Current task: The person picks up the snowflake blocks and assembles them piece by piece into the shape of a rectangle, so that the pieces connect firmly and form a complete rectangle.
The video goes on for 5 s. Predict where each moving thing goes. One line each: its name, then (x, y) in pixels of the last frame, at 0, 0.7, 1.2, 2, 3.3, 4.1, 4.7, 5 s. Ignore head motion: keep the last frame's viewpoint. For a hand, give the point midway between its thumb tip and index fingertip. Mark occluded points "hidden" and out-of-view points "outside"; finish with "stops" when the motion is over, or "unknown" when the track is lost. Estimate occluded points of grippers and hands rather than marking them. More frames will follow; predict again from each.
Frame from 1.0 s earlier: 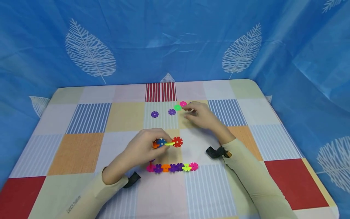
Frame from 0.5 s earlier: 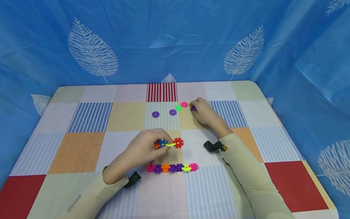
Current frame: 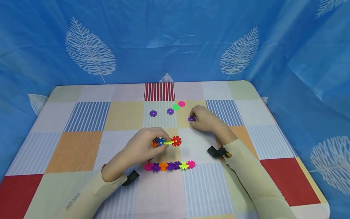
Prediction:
purple snowflake block: (191, 119) (188, 136) (185, 139) (184, 140) (179, 144) stops
right hand: (192, 119) (189, 138) (186, 142) (182, 143) (179, 146) (180, 144) stops

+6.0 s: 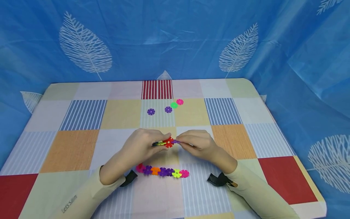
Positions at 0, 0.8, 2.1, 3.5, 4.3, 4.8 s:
purple snowflake block: (168, 109) (168, 109) (174, 116) (181, 133) (178, 138) (177, 140)
right hand: (179, 143) (187, 123) (173, 118) (182, 134) (181, 140) (180, 141)

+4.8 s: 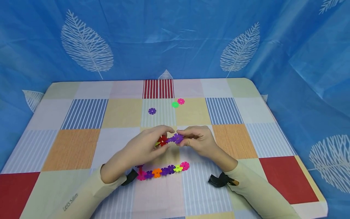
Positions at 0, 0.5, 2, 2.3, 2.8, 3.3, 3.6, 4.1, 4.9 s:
multicolored snowflake block assembly: (159, 161) (159, 163) (164, 162) (170, 157) (171, 156) (171, 158) (171, 158) (171, 158) (176, 162)
purple snowflake block: (170, 139) (167, 140) (164, 135) (163, 131) (166, 133) (167, 137) (167, 137) (167, 137) (170, 140)
purple snowflake block: (178, 139) (176, 138) (169, 130) (166, 124) (170, 127) (171, 130) stops
green snowflake block: (175, 105) (175, 105) (185, 125) (186, 128) (185, 130) (183, 133) stops
left hand: (173, 139) (175, 139) (169, 132) (167, 128) (170, 132) (171, 136) stops
right hand: (181, 140) (184, 120) (184, 125) (185, 129) (185, 131) (185, 134) (183, 133) stops

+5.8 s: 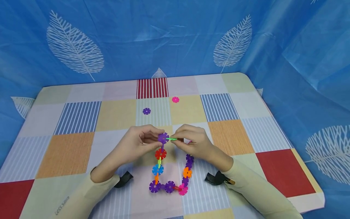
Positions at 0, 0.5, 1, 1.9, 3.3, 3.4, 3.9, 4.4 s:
pink snowflake block: (176, 100) (176, 100) (176, 100) (181, 111) (184, 131) (184, 133) (181, 140) (180, 141)
right hand: (172, 141) (180, 133) (181, 106) (184, 112) (185, 132) (185, 134) (182, 142) (182, 143)

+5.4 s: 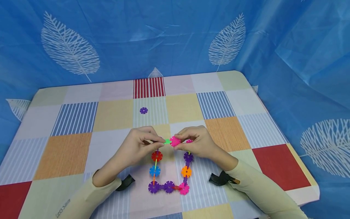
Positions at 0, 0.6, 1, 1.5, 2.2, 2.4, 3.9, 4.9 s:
multicolored snowflake block assembly: (171, 165) (175, 165) (175, 165) (166, 161) (145, 155) (141, 153) (150, 157) (164, 160)
purple snowflake block: (157, 149) (160, 149) hidden hidden (127, 141) (122, 141) (134, 143) hidden
purple snowflake block: hidden hidden (157, 140) (146, 136) (125, 131) (121, 130) (134, 134) (147, 137)
green snowflake block: (167, 142) (168, 142) (165, 140) (155, 137) (134, 133) (130, 132) (141, 135) (156, 138)
pink snowflake block: (175, 141) (175, 141) (173, 139) (163, 136) (142, 132) (138, 131) (149, 134) (165, 138)
purple snowflake block: (144, 110) (144, 110) (144, 110) (144, 110) (144, 110) (144, 110) (160, 118) (175, 136)
left hand: (165, 145) (166, 143) (164, 141) (156, 139) (135, 135) (131, 135) (142, 137) (161, 138)
right hand: (177, 146) (176, 145) (174, 143) (175, 123) (152, 109) (145, 108) (160, 119) (176, 139)

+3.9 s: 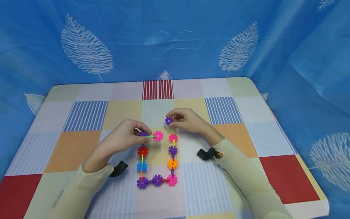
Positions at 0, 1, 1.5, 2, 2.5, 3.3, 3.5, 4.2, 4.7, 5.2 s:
multicolored snowflake block assembly: (158, 159) (172, 163) (171, 164) (172, 165) (172, 164) (169, 161) stops
purple snowflake block: (143, 135) (157, 139) (158, 142) (160, 145) (160, 144) (153, 139) (152, 138) (155, 141) stops
green snowflake block: (150, 136) (165, 140) (165, 141) (167, 143) (167, 142) (159, 137) (158, 137) (161, 138) stops
pink snowflake block: (158, 136) (174, 140) (173, 141) (174, 143) (175, 142) (167, 136) (166, 134) (168, 138) stops
purple snowflake block: (169, 120) (184, 140) (185, 141) (183, 144) (184, 143) (176, 134) (175, 133) (176, 139) stops
left hand: (151, 139) (170, 141) (175, 143) (177, 144) (177, 144) (170, 138) (169, 137) (171, 139) stops
right hand: (169, 122) (185, 142) (184, 143) (184, 145) (183, 144) (190, 142) (189, 144) (187, 139) stops

